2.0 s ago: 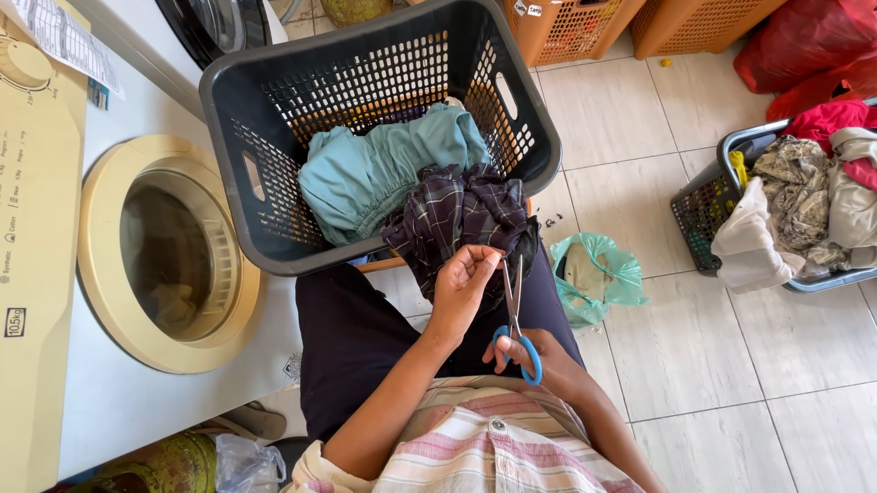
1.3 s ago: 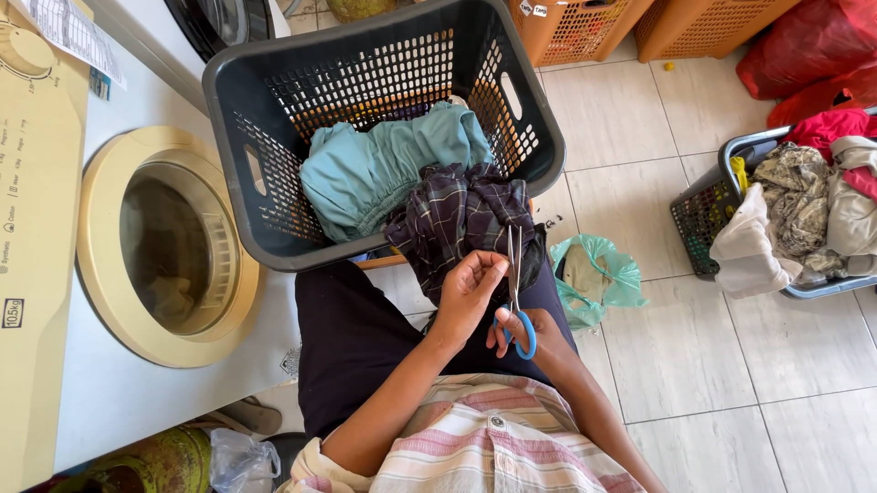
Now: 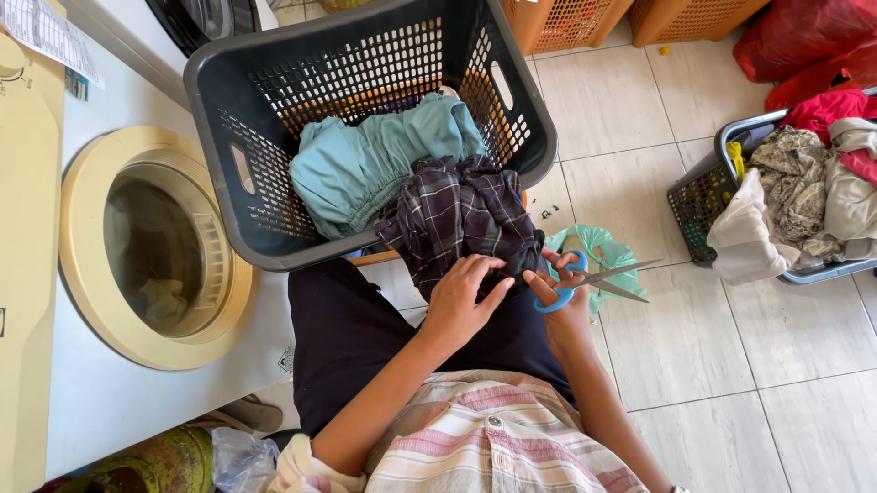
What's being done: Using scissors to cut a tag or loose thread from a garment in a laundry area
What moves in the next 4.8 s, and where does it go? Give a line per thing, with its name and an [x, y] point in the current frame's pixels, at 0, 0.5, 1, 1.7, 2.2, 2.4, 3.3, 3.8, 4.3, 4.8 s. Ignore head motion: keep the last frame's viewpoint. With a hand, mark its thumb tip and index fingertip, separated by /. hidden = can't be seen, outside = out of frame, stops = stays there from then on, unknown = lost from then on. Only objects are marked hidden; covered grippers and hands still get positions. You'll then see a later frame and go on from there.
blue-handled scissors: [586, 279] [587, 266] [585, 268] [588, 267] [549, 314] [581, 303] [570, 266] [572, 267] [561, 319] [520, 323]
left hand: [509, 281]/[502, 269] [499, 254]/[498, 247] [504, 251]/[498, 252] [499, 253]/[499, 249] [498, 245]/[498, 241] [505, 249]/[505, 244] [507, 254]/[504, 256] [503, 260]/[502, 259] stops
right hand: [526, 275]/[560, 267] [520, 257]/[561, 251] [519, 258]/[558, 251] [521, 251]/[561, 249] [528, 333]/[515, 346] [536, 304]/[535, 299] [521, 262]/[561, 259] [525, 262]/[563, 260] [523, 343]/[523, 324] [505, 343]/[500, 361]

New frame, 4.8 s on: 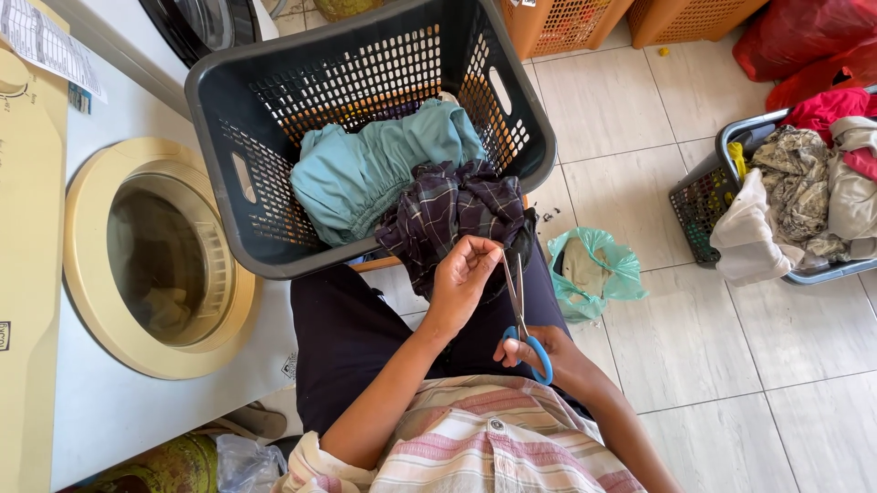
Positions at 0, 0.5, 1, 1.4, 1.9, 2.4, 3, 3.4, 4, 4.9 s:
blue-handled scissors: [521, 323] [524, 321] [522, 307] [527, 306] [519, 327] [519, 309] [519, 301] [521, 300] [607, 281] [589, 270]
left hand: [497, 257]/[500, 254] [503, 260]/[502, 256] [504, 263]/[504, 260] [503, 262]/[504, 259] [494, 255]/[496, 250] [503, 257]/[501, 252] [508, 259]/[507, 257] [515, 263]/[517, 260] [428, 319]/[414, 328] [513, 257]/[509, 261]
right hand: [505, 343]/[501, 362] [509, 332]/[512, 365] [505, 320]/[517, 359] [507, 319]/[518, 356] [503, 341]/[514, 375] [503, 317]/[509, 355] [504, 312]/[518, 350] [506, 313]/[520, 350] [567, 283]/[576, 284] [529, 262]/[563, 256]

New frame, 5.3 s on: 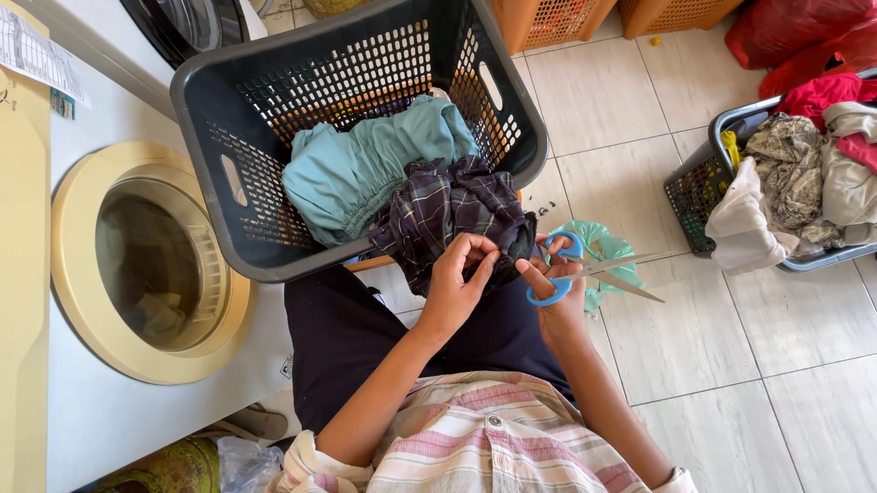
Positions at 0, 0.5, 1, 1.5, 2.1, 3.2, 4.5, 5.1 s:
blue-handled scissors: [584, 270] [583, 274] [586, 274] [585, 275] [591, 272] [528, 307] [614, 283] [586, 270]
left hand: [497, 255]/[498, 254] [502, 261]/[497, 259] [492, 256]/[494, 255] [505, 268]/[498, 255] [493, 256]/[495, 254] [521, 255]/[521, 253] [462, 302]/[446, 315] [504, 277]/[499, 262]
right hand: [520, 262]/[556, 252] [517, 265]/[554, 255] [521, 261]/[558, 254] [520, 263]/[557, 256] [529, 258]/[565, 254] [509, 312]/[510, 344] [579, 276]/[578, 279] [524, 268]/[560, 254]

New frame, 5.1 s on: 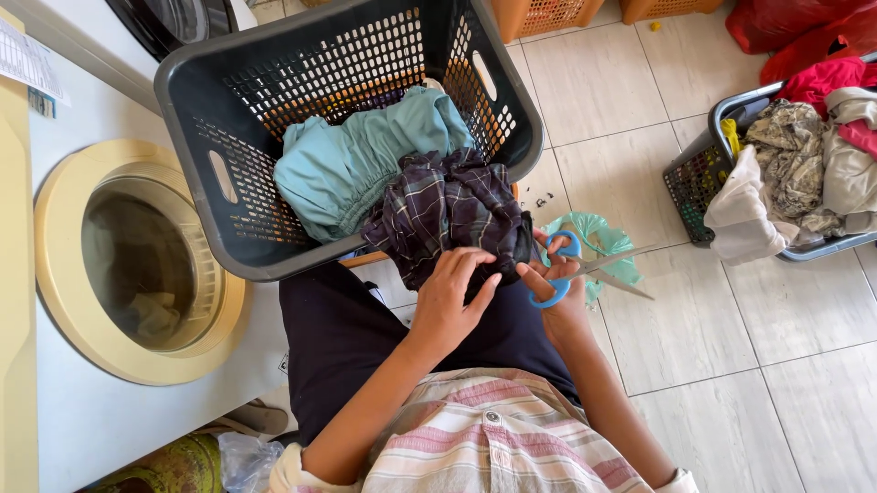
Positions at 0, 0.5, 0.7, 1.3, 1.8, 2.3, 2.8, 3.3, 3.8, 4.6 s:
blue-handled scissors: [581, 268] [578, 272] [575, 271] [574, 273] [574, 277] [561, 283] [574, 278] [578, 287] [538, 340] [528, 321]
left hand: [497, 277]/[493, 262] [486, 254]/[486, 252] [490, 256]/[489, 252] [492, 264]/[488, 257] [478, 261]/[482, 259] [483, 266]/[476, 264] [478, 262]/[482, 263] [486, 260]/[489, 260] [499, 266]/[499, 269] [508, 271]/[510, 274]
right hand: [519, 266]/[555, 252] [513, 266]/[549, 255] [506, 262]/[547, 250] [507, 266]/[548, 253] [506, 264]/[546, 255] [501, 268]/[540, 256] [510, 270]/[548, 258] [532, 292]/[543, 272] [525, 356]/[544, 388] [512, 331]/[524, 370]

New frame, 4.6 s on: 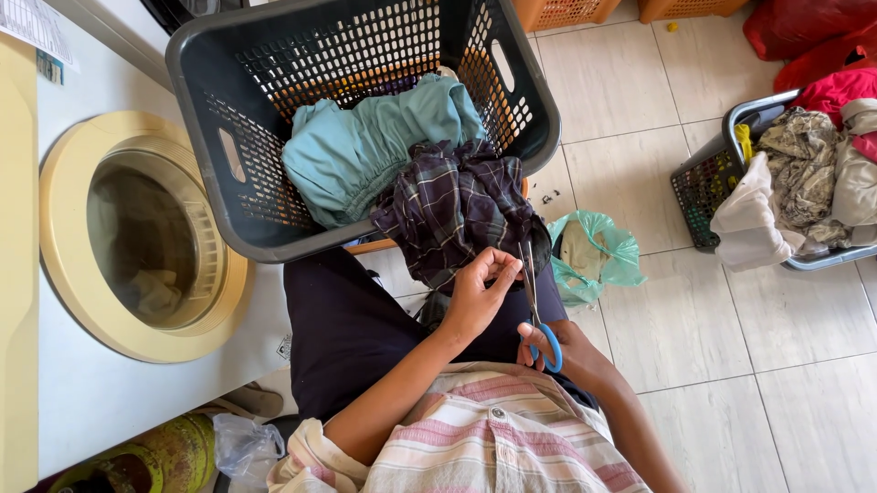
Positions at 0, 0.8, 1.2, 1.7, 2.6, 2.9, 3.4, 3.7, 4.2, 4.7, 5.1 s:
blue-handled scissors: [536, 316] [535, 312] [616, 285] [569, 255] [477, 217] [380, 197] [296, 208] [294, 213] [309, 270] [306, 350] [280, 338]
dark plaid garment: [458, 212] [460, 214] [464, 222] [453, 212] [398, 214] [313, 223] [256, 270] [259, 278] [257, 280] [246, 291] [252, 285]
left hand: [520, 265]/[520, 268] [514, 268]/[517, 273] [450, 305]/[434, 313] [495, 278]/[487, 270] [372, 257]/[381, 256] [287, 273]/[300, 266] [256, 313]/[253, 306] [240, 337]/[248, 327] [219, 327]/[235, 319] [215, 334]/[224, 325] [229, 318]/[242, 310]
right hand: [520, 326]/[529, 365] [521, 322]/[532, 364] [572, 284]/[578, 279] [517, 264]/[549, 253] [424, 244]/[456, 220] [332, 243]/[355, 206] [271, 273]/[275, 229] [279, 273]/[276, 236] [285, 314]/[288, 288] [297, 382]/[343, 377] [266, 364]/[314, 377]

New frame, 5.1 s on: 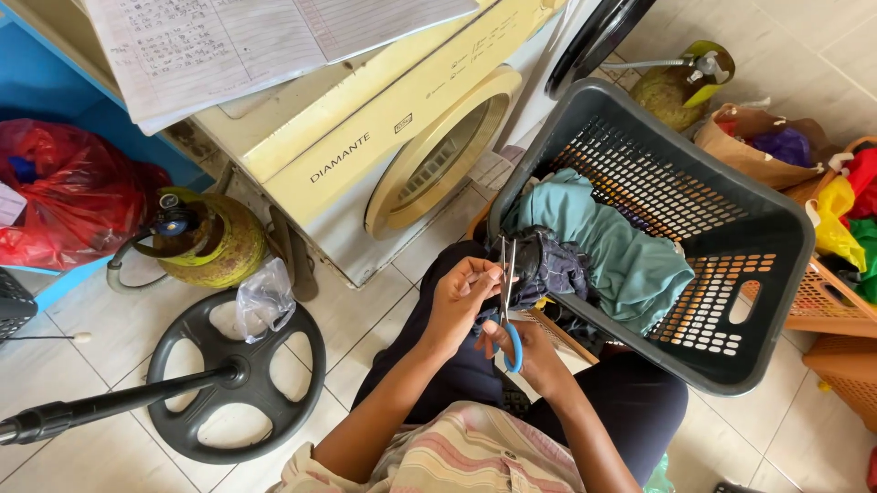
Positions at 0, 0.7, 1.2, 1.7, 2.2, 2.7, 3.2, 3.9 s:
blue-handled scissors: [504, 315] [577, 324] [619, 341] [653, 349] [657, 351] [656, 337] [648, 328] [635, 321]
dark plaid garment: [537, 271] [545, 268] [546, 282] [559, 290] [577, 282] [578, 276] [570, 270] [572, 267]
left hand: [502, 271]/[502, 271] [504, 272]/[507, 275] [513, 313]/[517, 311] [431, 301]/[417, 264] [585, 327]/[583, 325] [575, 314]/[577, 301] [565, 308]/[572, 306] [564, 294]/[565, 294]
right hand: [483, 319]/[485, 359] [543, 327]/[527, 322] [568, 320]/[596, 324] [605, 324]/[626, 329] [612, 326]/[628, 328] [616, 315]/[629, 312] [607, 312]/[617, 307] [588, 305]/[603, 302]

